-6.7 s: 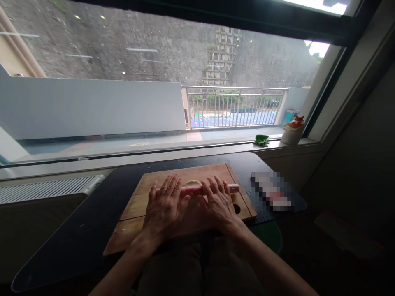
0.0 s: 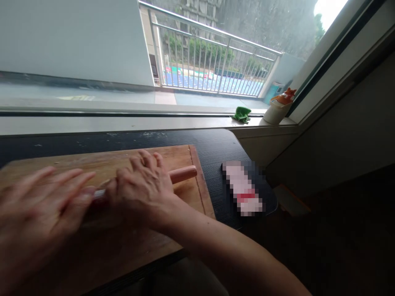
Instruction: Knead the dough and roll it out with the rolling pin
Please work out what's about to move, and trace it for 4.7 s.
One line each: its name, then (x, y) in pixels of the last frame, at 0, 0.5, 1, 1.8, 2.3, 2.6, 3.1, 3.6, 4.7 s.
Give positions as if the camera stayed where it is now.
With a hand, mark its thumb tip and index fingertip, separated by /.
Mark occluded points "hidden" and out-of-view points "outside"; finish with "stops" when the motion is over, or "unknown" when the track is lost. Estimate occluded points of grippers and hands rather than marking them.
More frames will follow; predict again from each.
wooden rolling pin: (105, 193) (130, 190) (141, 181) (135, 184) (154, 179) (166, 172) (168, 172) (169, 172) (168, 176)
piece of pale dough: (110, 208) (130, 205) (122, 204) (125, 199) (107, 207) (110, 206) (112, 208) (109, 210) (106, 211)
right hand: (112, 180)/(123, 179) (122, 180)/(129, 172) (143, 153)/(151, 155) (130, 167)/(143, 167) (148, 179)/(151, 180) (159, 176)/(164, 172) (163, 172)/(166, 168) (163, 174)/(166, 167) (160, 173)/(165, 167)

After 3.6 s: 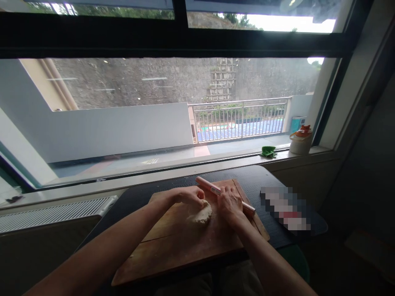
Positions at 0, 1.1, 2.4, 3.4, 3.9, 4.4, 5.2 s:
wooden rolling pin: (225, 195) (225, 197) (208, 206) (206, 205) (206, 205) (207, 198) (207, 198)
left hand: (202, 208)/(202, 206) (192, 211)/(191, 209) (191, 194)/(191, 189) unknown
right hand: (222, 195)/(222, 192) (221, 194)/(222, 192) (209, 196)/(212, 198) (209, 198)/(213, 202) (209, 197)/(212, 199) (207, 185)/(210, 190) (205, 187)/(209, 192)

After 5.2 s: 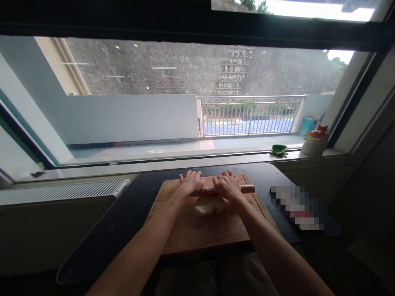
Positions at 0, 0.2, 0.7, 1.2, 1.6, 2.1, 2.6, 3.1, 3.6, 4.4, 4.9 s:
wooden rolling pin: (216, 190) (215, 197) (218, 191) (218, 199) (218, 192) (217, 193) (216, 198) (217, 191) stops
left hand: (204, 179)/(202, 176) (203, 190)/(203, 185) (201, 168)/(199, 170) (207, 188)/(203, 188) (205, 178)/(201, 177) (205, 183)/(201, 184) (205, 189)/(202, 192) (205, 178)/(200, 177) (205, 185)/(202, 187) (206, 182)/(202, 183) (207, 186)/(203, 187)
right hand: (215, 179)/(218, 184) (216, 188)/(218, 192) (219, 172)/(220, 175) (219, 187)/(221, 190) (219, 176)/(221, 179) (218, 181)/(220, 184) (219, 188)/(221, 191) (218, 176)/(220, 179) (219, 183)/(221, 188) stops

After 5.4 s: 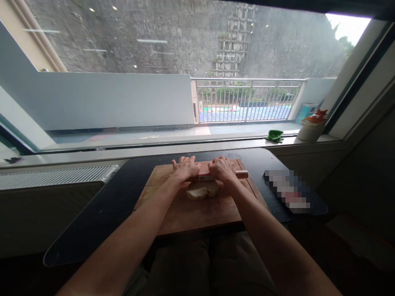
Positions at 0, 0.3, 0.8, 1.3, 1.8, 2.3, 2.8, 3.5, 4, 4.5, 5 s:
wooden rolling pin: (210, 177) (208, 182) (209, 175) (209, 179) (209, 175) (209, 180) (209, 174) (231, 167) (231, 167) (230, 168) (231, 175)
left hand: (200, 163)/(195, 160) (199, 174)/(196, 170) (200, 163)/(195, 160) (200, 171)/(197, 171) (200, 165)/(195, 164) (200, 174)/(199, 174) (201, 158)/(197, 158) (210, 172)/(206, 178) unknown
right hand: (212, 162)/(214, 165) (212, 175)/(215, 178) (211, 161)/(213, 164) (212, 171)/(215, 176) (211, 164)/(213, 167) (211, 174)/(212, 175) (211, 159)/(212, 164) (226, 161)/(228, 165) (224, 162)/(227, 165) (225, 162)/(227, 165) (223, 165)/(225, 173)

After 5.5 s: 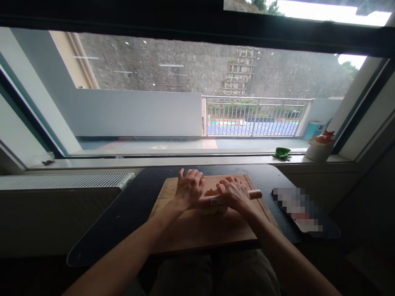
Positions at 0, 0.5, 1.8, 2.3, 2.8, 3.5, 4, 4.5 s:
wooden rolling pin: (219, 200) (221, 194) (212, 199) (219, 195) (218, 192) (215, 192) (220, 205) (224, 198)
piece of pale dough: (213, 207) (213, 184) (211, 212) (215, 210) (213, 212) (212, 208) (213, 206) (210, 208)
wooden cutting board: (211, 212) (208, 192) (208, 215) stops
left hand: (205, 182)/(205, 183) (215, 190)/(211, 186) unknown
right hand: (220, 186)/(221, 190) (220, 190)/(222, 187) (220, 195)/(222, 201) (219, 183)/(221, 187) (216, 173)/(219, 174) (213, 179)/(216, 183) (222, 203)/(223, 198) (224, 192)/(227, 190)

